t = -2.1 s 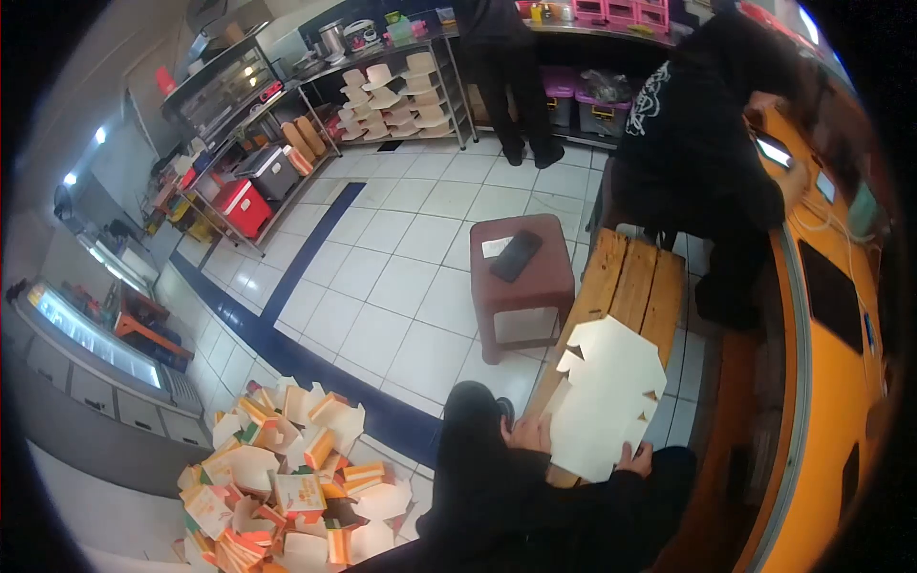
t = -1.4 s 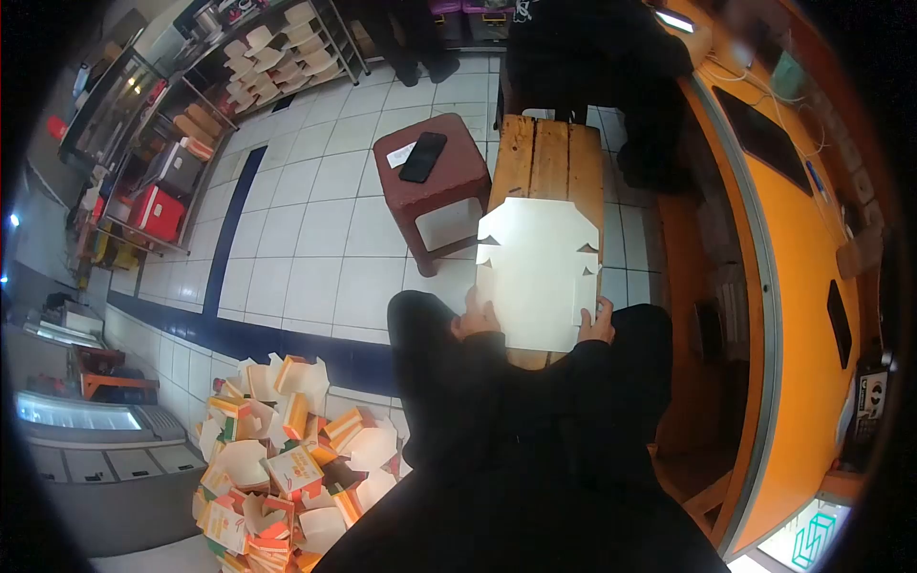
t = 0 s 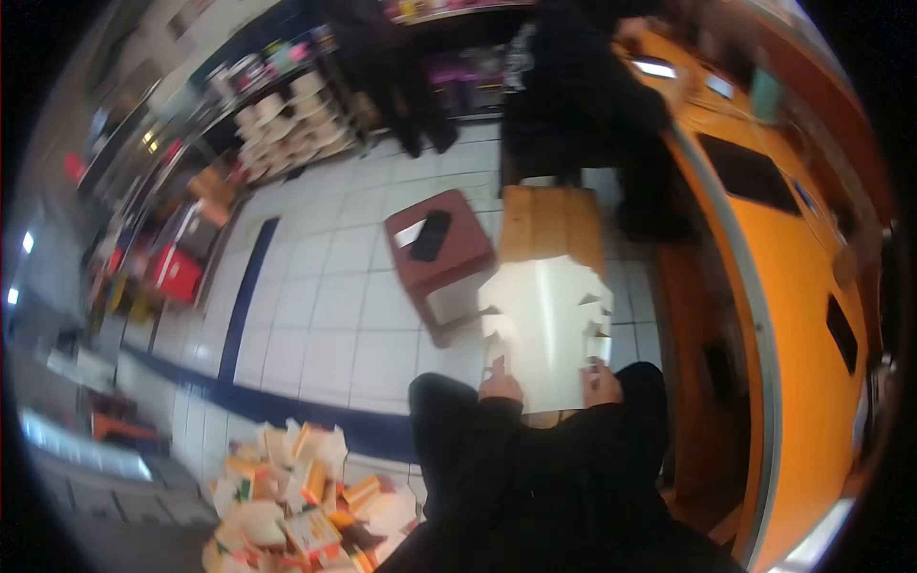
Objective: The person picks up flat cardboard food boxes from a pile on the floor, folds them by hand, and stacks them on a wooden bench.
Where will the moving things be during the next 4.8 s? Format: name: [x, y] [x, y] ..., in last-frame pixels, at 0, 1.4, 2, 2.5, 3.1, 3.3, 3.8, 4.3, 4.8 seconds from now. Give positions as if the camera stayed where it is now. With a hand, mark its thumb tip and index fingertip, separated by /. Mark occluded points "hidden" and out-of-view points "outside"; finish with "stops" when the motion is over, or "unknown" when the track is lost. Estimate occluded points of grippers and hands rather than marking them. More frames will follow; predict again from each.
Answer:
white cardboard food box with orange and green print: [546, 332] [556, 335] [560, 332] [539, 340] [523, 327] [536, 326] [541, 336] [544, 339] [547, 346]
left hand: [517, 375]/[501, 357] [579, 372]/[577, 366] [491, 330]/[486, 322] [527, 365]/[526, 358] [524, 352]/[521, 351] [544, 361]/[534, 362] [542, 370]/[537, 365] [499, 354]/[504, 364] [518, 374]/[510, 377]
right hand: [583, 369]/[595, 355] [590, 381]/[595, 378] [600, 379]/[604, 372] [594, 379]/[599, 368] [543, 398]/[551, 395] [546, 394]/[555, 395] [542, 398]/[552, 399] [528, 403]/[534, 399] [523, 390]/[530, 389]

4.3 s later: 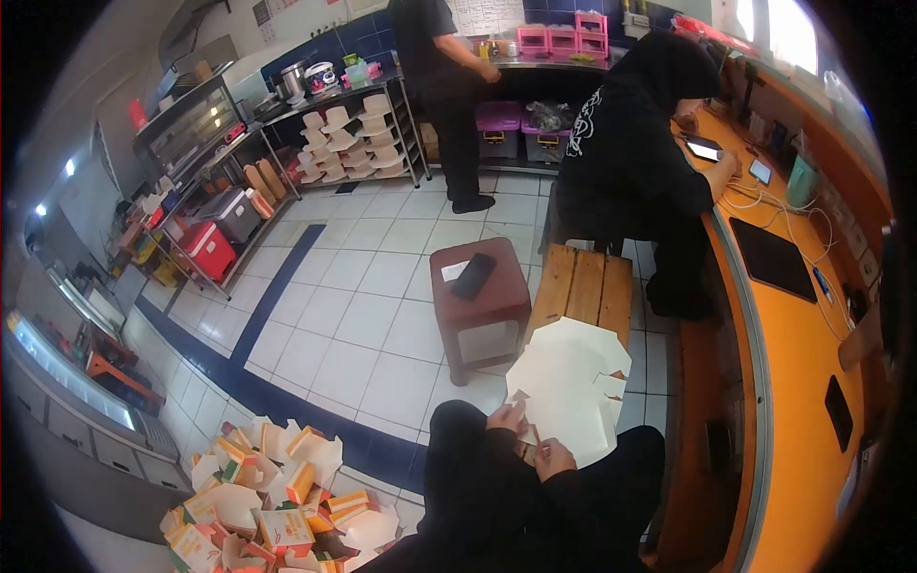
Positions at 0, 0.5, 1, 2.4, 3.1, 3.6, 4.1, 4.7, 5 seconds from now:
white cardboard food box with orange and green print: [567, 390] [569, 397] [573, 398] [552, 408] [539, 416] [368, 395] outside hidden hidden
white cardboard food box with orange and green print: hidden hidden hidden [580, 355] [580, 355] [580, 355] [570, 388] [571, 387] [558, 389]
left hand: [521, 398]/[523, 409] [536, 419]/[527, 421] [536, 419]/[536, 422] [574, 424]/[569, 427] [505, 456]/[505, 443] [383, 440]/[372, 429] [318, 490]/[297, 478] [528, 417]/[513, 406] [524, 431]/[529, 413]
right hand: [538, 448]/[545, 445] [536, 435]/[541, 436] [540, 436]/[544, 430] [588, 407]/[593, 411] [563, 463]/[566, 442] [562, 443]/[566, 412] [593, 435]/[622, 419] [619, 422]/[623, 416] [571, 437]/[584, 413]

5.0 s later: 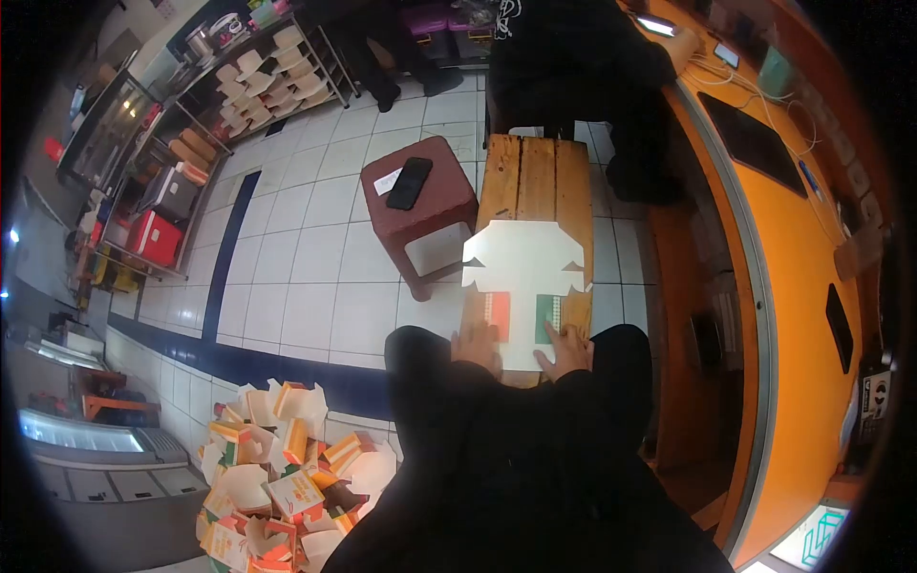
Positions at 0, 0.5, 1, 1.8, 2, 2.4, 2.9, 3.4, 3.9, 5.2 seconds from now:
white cardboard food box with orange and green print: [523, 291] [518, 283] [509, 282] [542, 278] [546, 280] [499, 295] [492, 294] [501, 285] [518, 285] [534, 313]
left hand: [490, 346]/[491, 325] [548, 311]/[538, 310] [542, 303]/[540, 301] [568, 330]/[565, 323] [548, 318]/[550, 301] [488, 307]/[502, 311] [489, 313]/[493, 312] [497, 311]/[500, 310] [511, 323]/[510, 323] [488, 327]/[488, 330]
right hand: [542, 347]/[553, 318] [562, 347]/[565, 321] [567, 346]/[572, 334] [573, 336]/[579, 336] [579, 337]/[584, 333] [579, 336]/[581, 327] [554, 350]/[573, 329] [528, 361]/[535, 361] [521, 359]/[533, 356] [505, 354]/[509, 339]

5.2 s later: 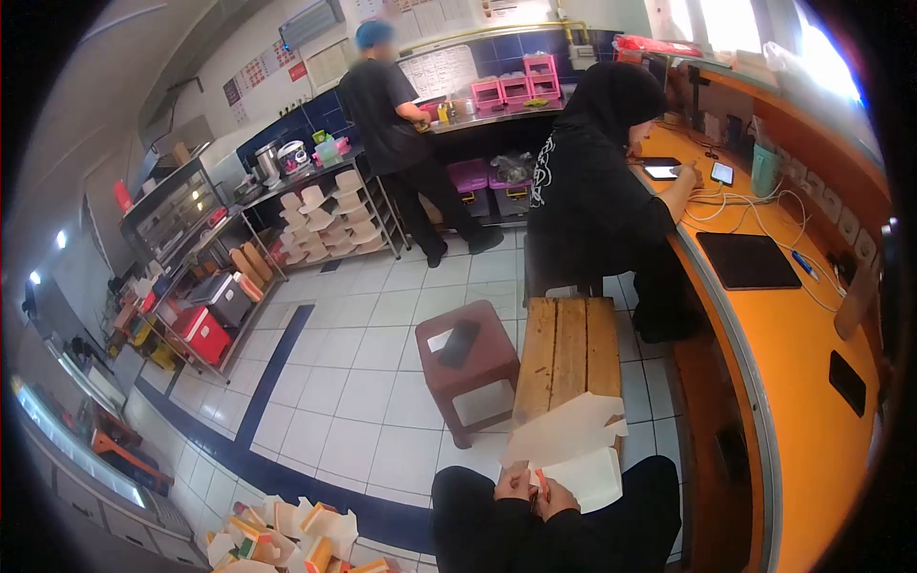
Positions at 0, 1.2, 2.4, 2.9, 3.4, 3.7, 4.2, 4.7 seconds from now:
white cardboard food box with orange and green print: [569, 456] [566, 461] [548, 457] [552, 458] [565, 463] [567, 459] [325, 431] hidden
left hand: [526, 467]/[526, 471] [564, 475]/[554, 465] [581, 461]/[580, 468] [571, 467]/[569, 461] [528, 503]/[526, 494] [530, 498]/[527, 489] [346, 489]/[341, 484] [294, 512]/[286, 505]
right hand: [541, 489]/[545, 477] [610, 446]/[613, 448] [586, 444]/[589, 444] [586, 465]/[596, 452] [587, 495]/[595, 493] [591, 496]/[595, 490] [600, 486]/[614, 452] [593, 474]/[606, 440]

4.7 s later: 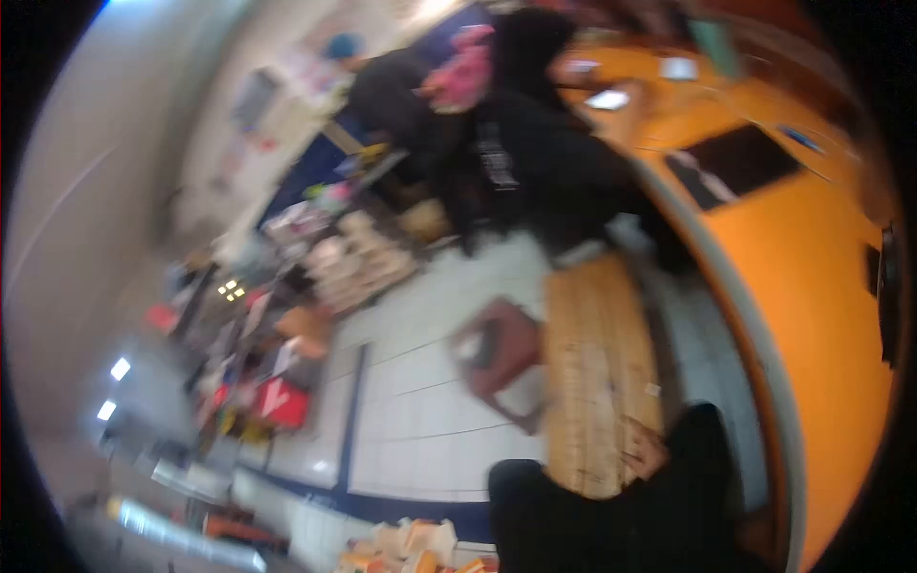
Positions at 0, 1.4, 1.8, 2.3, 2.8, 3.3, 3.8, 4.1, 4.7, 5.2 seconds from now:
white cardboard food box with orange and green print: hidden outside outside outside [420, 540] [645, 404] [595, 416] [608, 405] [596, 399] [596, 399]
white cardboard food box with orange and green print: outside outside outside outside outside outside [501, 568] [428, 548] [526, 494] [562, 485]
left hand: [367, 535]/[360, 531] outside outside outside [387, 561]/[372, 556] [472, 569]/[468, 552] [466, 565]/[455, 552] [416, 548]/[397, 542] [493, 505]/[482, 489] [517, 508]/[510, 499]
right hand: [623, 453]/[628, 416] [635, 428]/[642, 415] [706, 317]/[706, 302] [472, 525]/[462, 503] [468, 506]/[466, 479] [702, 410]/[706, 403] [643, 426]/[644, 420] [641, 406]/[645, 402] [571, 500]/[589, 463] [594, 496]/[631, 454]

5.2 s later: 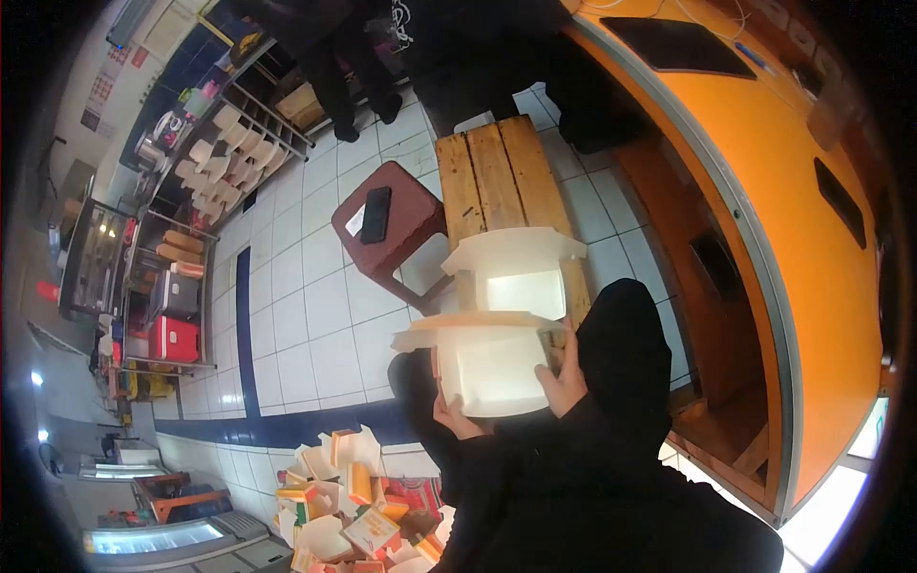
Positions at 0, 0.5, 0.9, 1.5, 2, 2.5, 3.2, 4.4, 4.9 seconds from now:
white cardboard food box with orange and green print: [487, 362] [522, 331] [540, 339] [566, 333] [565, 331] [567, 330] [557, 330] [541, 393] [521, 370]
left hand: [446, 395]/[434, 386] [441, 378]/[449, 368] [489, 389]/[480, 363] [506, 385]/[494, 348] [502, 388]/[492, 350] [502, 389]/[489, 353] [504, 381]/[495, 348] [476, 394]/[472, 367] [473, 379]/[485, 357]
right hand: [537, 367]/[570, 316] [573, 326]/[581, 300] [587, 313]/[583, 304] [597, 303]/[589, 303] [589, 299]/[586, 304] [598, 295]/[595, 298] [580, 302]/[582, 306] [592, 354]/[591, 342] [584, 342]/[580, 329]

